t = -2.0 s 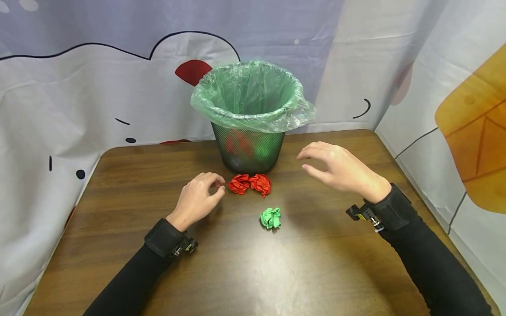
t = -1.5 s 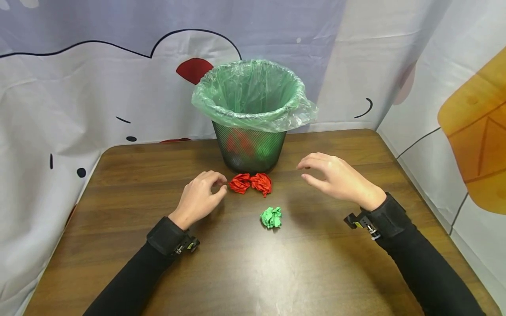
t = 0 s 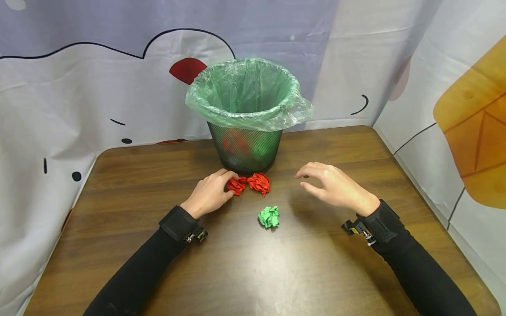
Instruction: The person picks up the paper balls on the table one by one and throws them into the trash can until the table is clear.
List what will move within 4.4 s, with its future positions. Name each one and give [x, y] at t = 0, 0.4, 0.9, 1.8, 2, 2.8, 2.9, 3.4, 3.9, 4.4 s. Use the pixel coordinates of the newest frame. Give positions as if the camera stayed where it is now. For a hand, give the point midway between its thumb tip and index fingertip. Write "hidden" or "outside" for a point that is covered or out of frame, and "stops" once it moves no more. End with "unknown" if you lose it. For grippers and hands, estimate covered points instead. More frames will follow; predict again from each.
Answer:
red crumpled paper ball: [236, 186] [235, 187] [229, 180] [218, 147] [215, 140] [209, 102] [209, 97] [208, 74] [210, 61] [220, 59]
left hand: [234, 184] [232, 185] [223, 178] [212, 144] [208, 136] [202, 96] [201, 91] [199, 70] [202, 57] [213, 55]

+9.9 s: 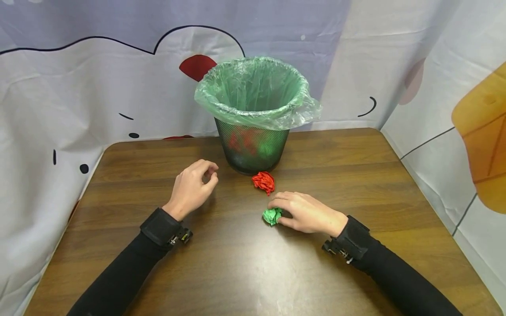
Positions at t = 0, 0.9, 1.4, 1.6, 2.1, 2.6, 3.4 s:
green crumpled paper ball: [272, 216] [279, 205] [285, 178] [284, 170] [283, 142] [282, 113] [275, 78]
left hand: [215, 173] [216, 176] [219, 176] [220, 177] [221, 178] [221, 180] [220, 183]
right hand: [270, 214] [277, 203] [284, 179] [284, 171] [285, 143] [284, 114] [276, 81]

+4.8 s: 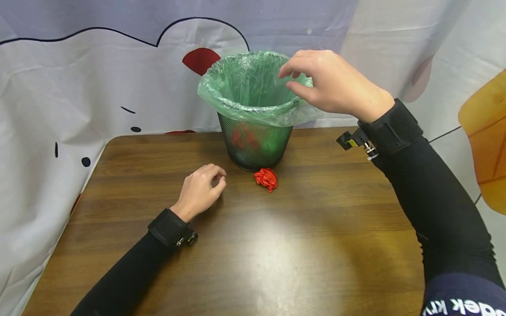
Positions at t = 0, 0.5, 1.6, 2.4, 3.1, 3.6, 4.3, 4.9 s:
red crumpled paper ball: [266, 178] [266, 178] [266, 178] [266, 178] [266, 178] [268, 180] [265, 186] [264, 189]

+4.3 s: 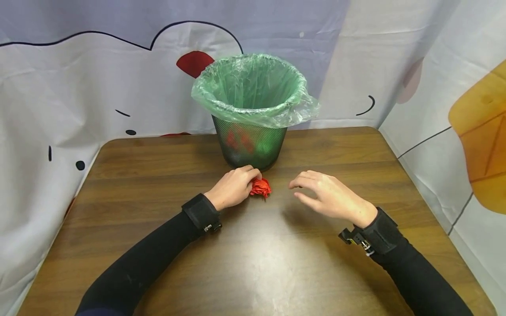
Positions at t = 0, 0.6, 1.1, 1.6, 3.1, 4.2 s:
red crumpled paper ball: [260, 187] [259, 190] [256, 190] [258, 196] [254, 158] [249, 78]
left hand: [253, 181] [252, 181] [249, 182] [256, 186] [252, 156] [244, 79]

